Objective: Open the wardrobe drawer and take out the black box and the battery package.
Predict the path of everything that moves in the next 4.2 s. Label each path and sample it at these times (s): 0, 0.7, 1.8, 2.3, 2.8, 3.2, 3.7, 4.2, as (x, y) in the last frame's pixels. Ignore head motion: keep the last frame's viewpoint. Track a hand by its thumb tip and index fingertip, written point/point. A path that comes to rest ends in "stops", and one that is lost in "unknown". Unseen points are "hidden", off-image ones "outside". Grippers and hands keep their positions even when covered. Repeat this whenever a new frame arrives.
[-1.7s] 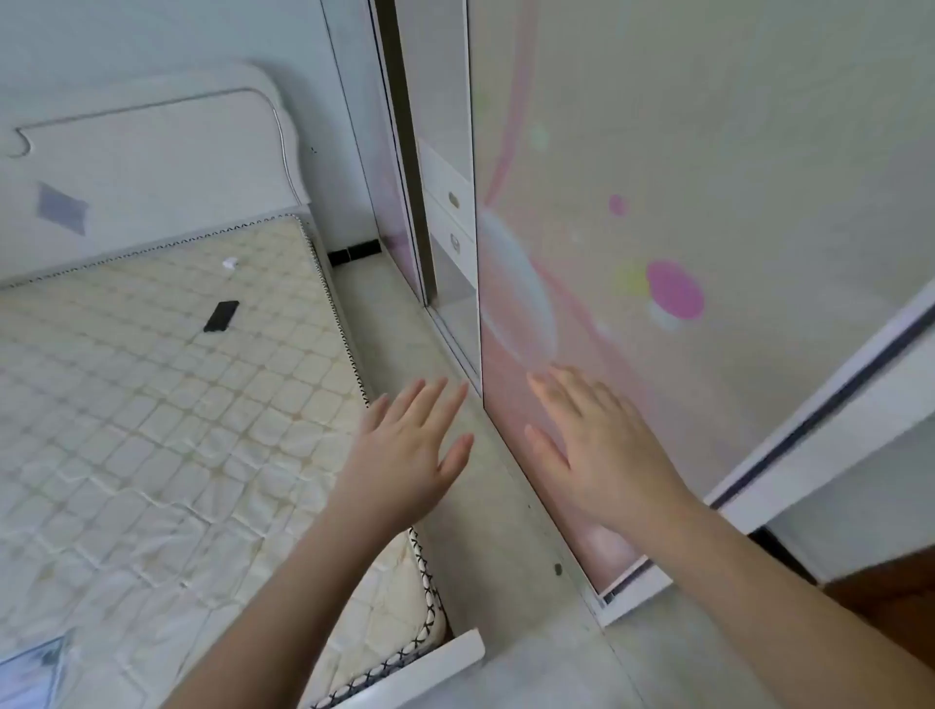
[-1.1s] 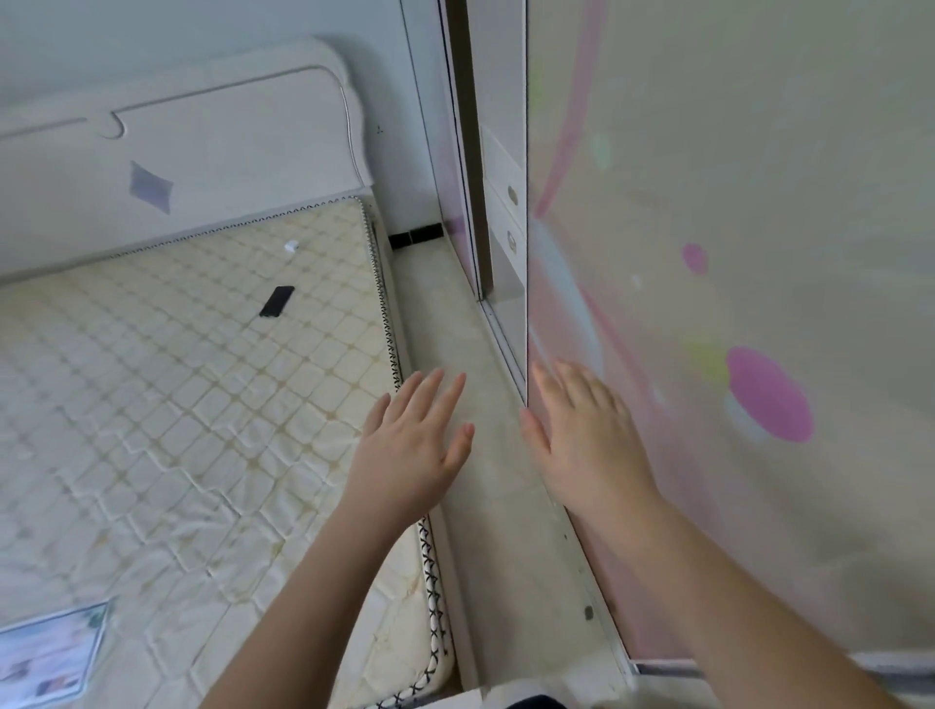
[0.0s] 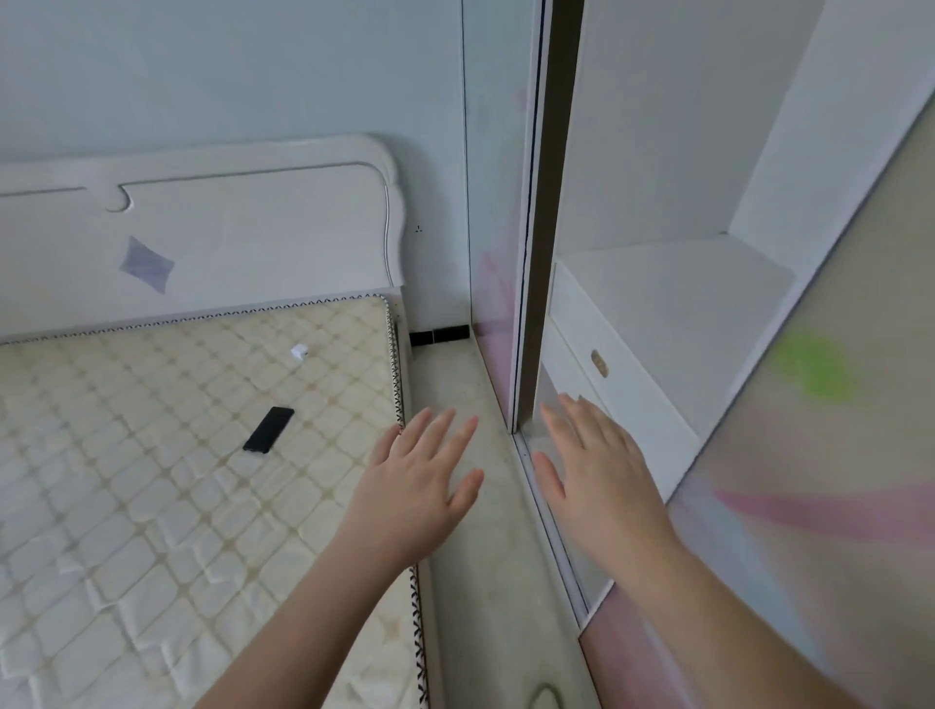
white wardrobe drawer: (602, 365) (602, 365) (602, 365) (602, 365) (602, 365) (597, 350) (595, 335) (589, 307)
left hand: (477, 468)/(471, 416) (502, 318)/(498, 300) (573, 319)/(587, 310) (573, 344)/(588, 344) (578, 354)/(591, 357) (589, 350)/(585, 358) (587, 348)/(581, 355) (581, 321)/(580, 327)
right hand: (540, 452)/(551, 417) (526, 301)/(537, 284) (572, 338)/(591, 335) (581, 357)/(607, 366) (591, 364)/(605, 378) (598, 364)/(590, 368) (598, 361)/(588, 361) (594, 360)/(586, 362)

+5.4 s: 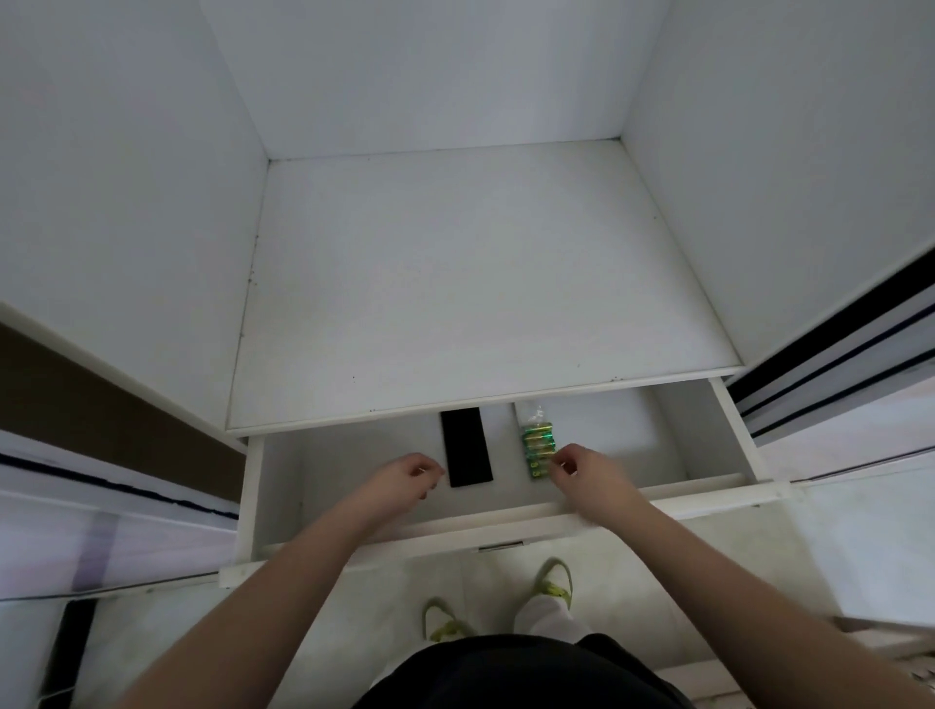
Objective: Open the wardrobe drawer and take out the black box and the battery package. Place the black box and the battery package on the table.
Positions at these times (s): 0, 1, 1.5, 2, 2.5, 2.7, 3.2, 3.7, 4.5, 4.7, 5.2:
black box sleeve: (466, 446) (471, 457) (477, 474) (486, 484) (504, 487) (511, 486) (593, 450) (837, 447) outside outside outside
green battery package: (536, 439) (535, 444) (531, 452) (538, 456) (573, 464) (586, 465) (693, 469) outside outside outside outside
left hand: (437, 468)/(443, 473) (472, 471)/(439, 471) (491, 485)/(442, 486) (496, 499)/(472, 485) (502, 503)/(488, 488) (506, 504)/(496, 486) (592, 468)/(593, 444) (843, 471)/(839, 433) outside outside outside
right hand: (551, 463)/(551, 460) (522, 464)/(568, 451) (520, 481)/(558, 463) (535, 490)/(559, 463) (553, 498)/(558, 486) (567, 499)/(572, 484) (696, 464)/(674, 469) outside outside outside outside

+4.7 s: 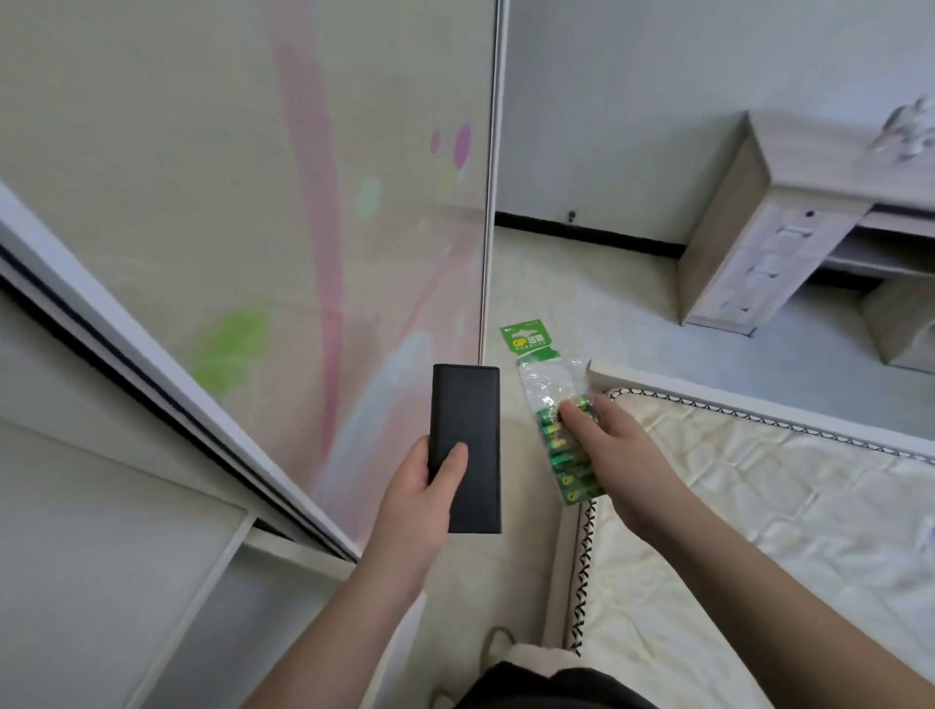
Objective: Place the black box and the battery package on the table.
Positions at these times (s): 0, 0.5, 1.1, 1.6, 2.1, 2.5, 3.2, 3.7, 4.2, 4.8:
black box sleeve: (466, 447) (565, 354) (610, 263) (604, 194) (637, 144) (694, 109) (726, 92) (748, 71) (820, 84) (911, 78)
green battery package: (555, 412) (655, 336) (681, 260) (658, 199) (687, 160) (743, 130) (761, 107) (784, 83) (861, 86) outside
left hand: (462, 443)/(472, 438) (561, 349)/(570, 343) (606, 258)/(615, 253) (602, 188)/(610, 188) (635, 139)/(642, 140) (692, 104)/(699, 105) (727, 90)/(734, 88) (749, 67)/(757, 68) (821, 79)/(824, 84) (914, 75)/(918, 76)
right hand: (561, 400)/(553, 408) (662, 330)/(655, 338) (688, 257)/(681, 266) (664, 196)/(657, 204) (692, 162)/(685, 169) (749, 132)/(742, 139) (769, 114)/(764, 121) (790, 91)/(784, 97) (866, 94)/(858, 100) outside

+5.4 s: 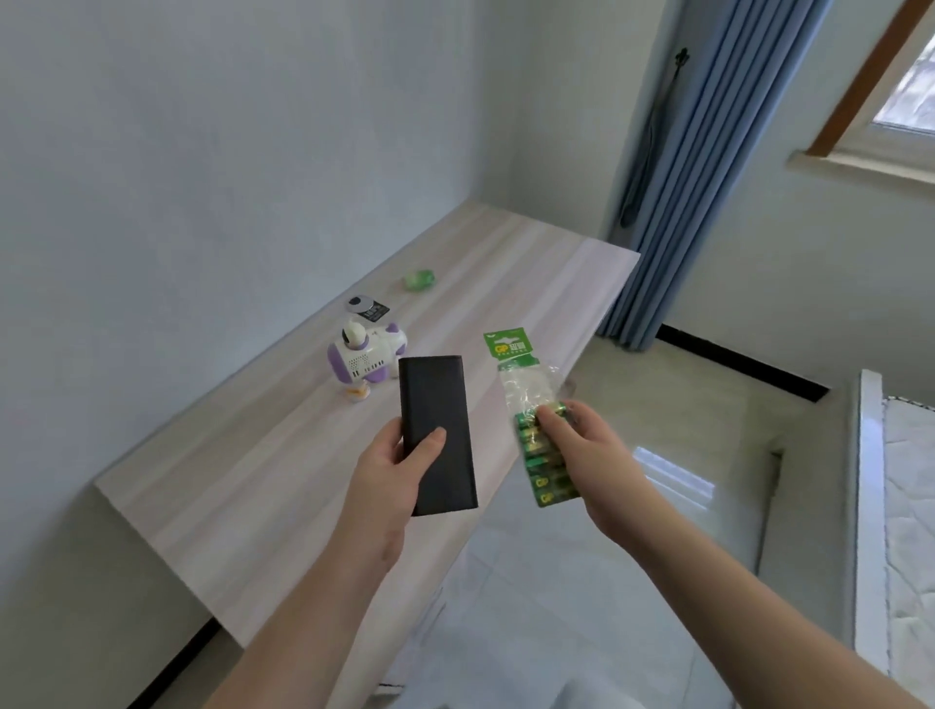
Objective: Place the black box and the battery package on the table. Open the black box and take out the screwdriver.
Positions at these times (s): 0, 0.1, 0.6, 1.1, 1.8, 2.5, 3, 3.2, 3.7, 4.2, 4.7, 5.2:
black box sleeve: (438, 434) (437, 417) (463, 360) (425, 408) (431, 411) (442, 394) (444, 394) (444, 387) (446, 339) (392, 281) (360, 233) (335, 202)
green battery package: (533, 415) (536, 372) (568, 278) (471, 310) (471, 329) (478, 318) (471, 326) stops
left hand: (441, 426)/(436, 413) (440, 409)/(436, 398) (467, 354)/(462, 349) (428, 402)/(419, 401) (433, 407)/(423, 415) (443, 391)/(432, 396) (444, 390)/(435, 395) (444, 383)/(435, 388) (446, 338)/(438, 330) (374, 289)/(354, 299) (329, 238)/(317, 248) (301, 191)/(295, 202)
right hand: (539, 406)/(533, 412) (537, 381)/(532, 388) (552, 323)/(544, 334) (476, 347)/(470, 355) (478, 366)/(480, 371) (482, 362)/(483, 359) (485, 350)/(484, 355) (486, 331)/(481, 338) (446, 308)/(433, 306) (421, 252)/(410, 254) (391, 211)/(380, 209) (373, 190)/(366, 176)

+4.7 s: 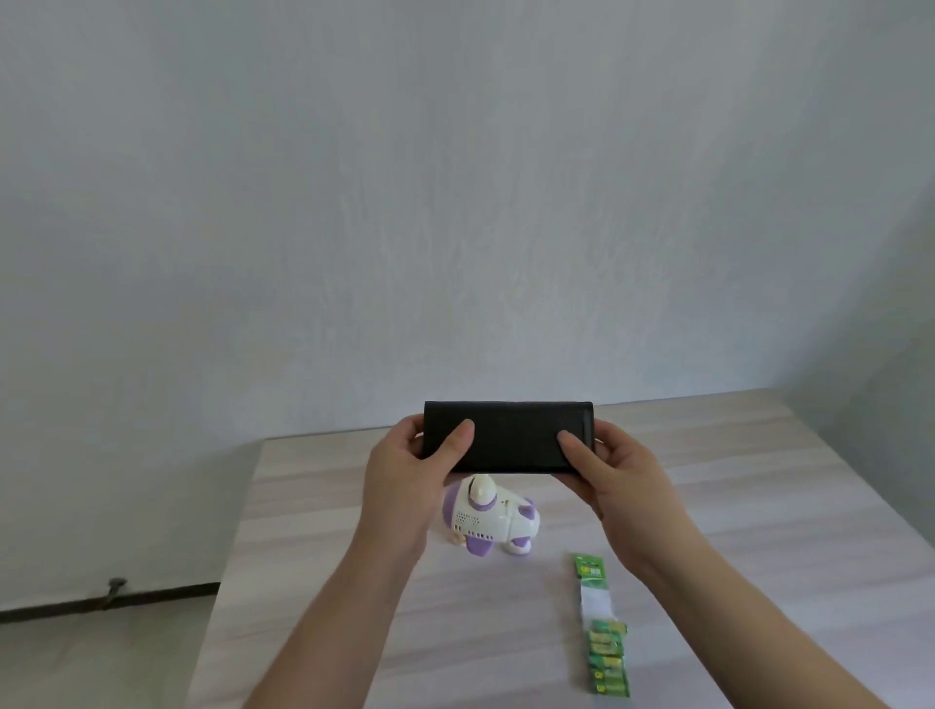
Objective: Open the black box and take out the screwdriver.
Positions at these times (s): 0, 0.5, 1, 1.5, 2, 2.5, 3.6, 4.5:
black box sleeve: (508, 437) (492, 399) (483, 310) (501, 283) (465, 319) (535, 436) (542, 526) (467, 559)
black screwdriver bit tray: hidden (584, 410) (581, 340) (617, 319) (590, 349) (632, 373) (583, 424) (527, 463)
silver screwdriver handle: hidden hidden hidden hidden hidden hidden (559, 428) (505, 463)
left hand: (468, 425)/(456, 422) (455, 375)/(455, 373) (425, 284)/(439, 280) (506, 283)/(463, 259) (463, 311)/(449, 303) (469, 370)/(454, 365) (563, 492)/(559, 469) (490, 529)/(493, 514)
right hand: (562, 436)/(555, 422) (544, 411)/(553, 384) (546, 335)/(551, 311) (567, 321)/(583, 292) (569, 344)/(576, 325) (615, 372)/(620, 357) (581, 421)/(572, 416) (527, 454)/(521, 456)

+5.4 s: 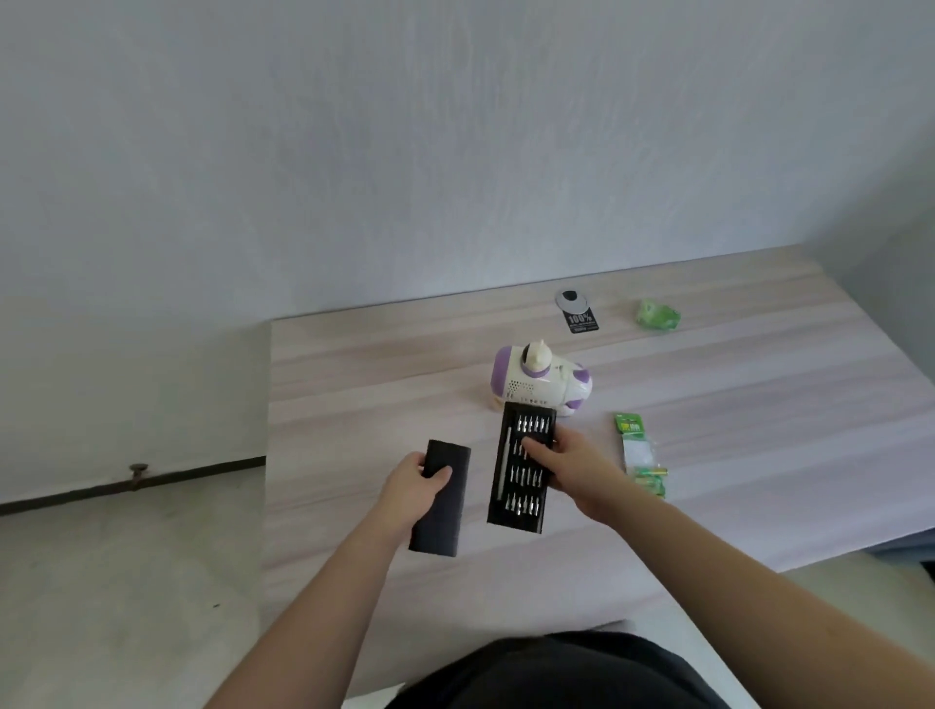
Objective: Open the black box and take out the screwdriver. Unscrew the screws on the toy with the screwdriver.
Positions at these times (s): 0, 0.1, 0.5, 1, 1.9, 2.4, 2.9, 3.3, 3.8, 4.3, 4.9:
black screwdriver bit tray: (522, 466) (523, 493) (524, 499) stops
silver screwdriver handle: (504, 463) (505, 489) (512, 494) (508, 498) (508, 498) (508, 498) (509, 498) (510, 496) (510, 499) (520, 444) (549, 405)
small screwdriver bit: hidden hidden hidden hidden hidden hidden hidden hidden (519, 480) (545, 404) (584, 369)
left hand: (448, 467)/(441, 468) (445, 480)/(435, 468) (437, 489)/(417, 479) (494, 507)/(488, 480) (522, 538)/(502, 465) (523, 534)/(502, 467) (523, 530)/(502, 469) (520, 518)/(510, 473) (511, 500)/(503, 473) (521, 430)/(526, 422) (551, 408)/(569, 383)
right hand: (524, 441)/(517, 436) (523, 471)/(517, 463) (530, 488)/(524, 469) (534, 482)/(538, 467) (528, 495)/(524, 476) (523, 492)/(520, 472) (524, 486)/(521, 477) (523, 484)/(520, 477) (520, 476)/(521, 478) (546, 408)/(546, 399) (602, 356)/(588, 359)

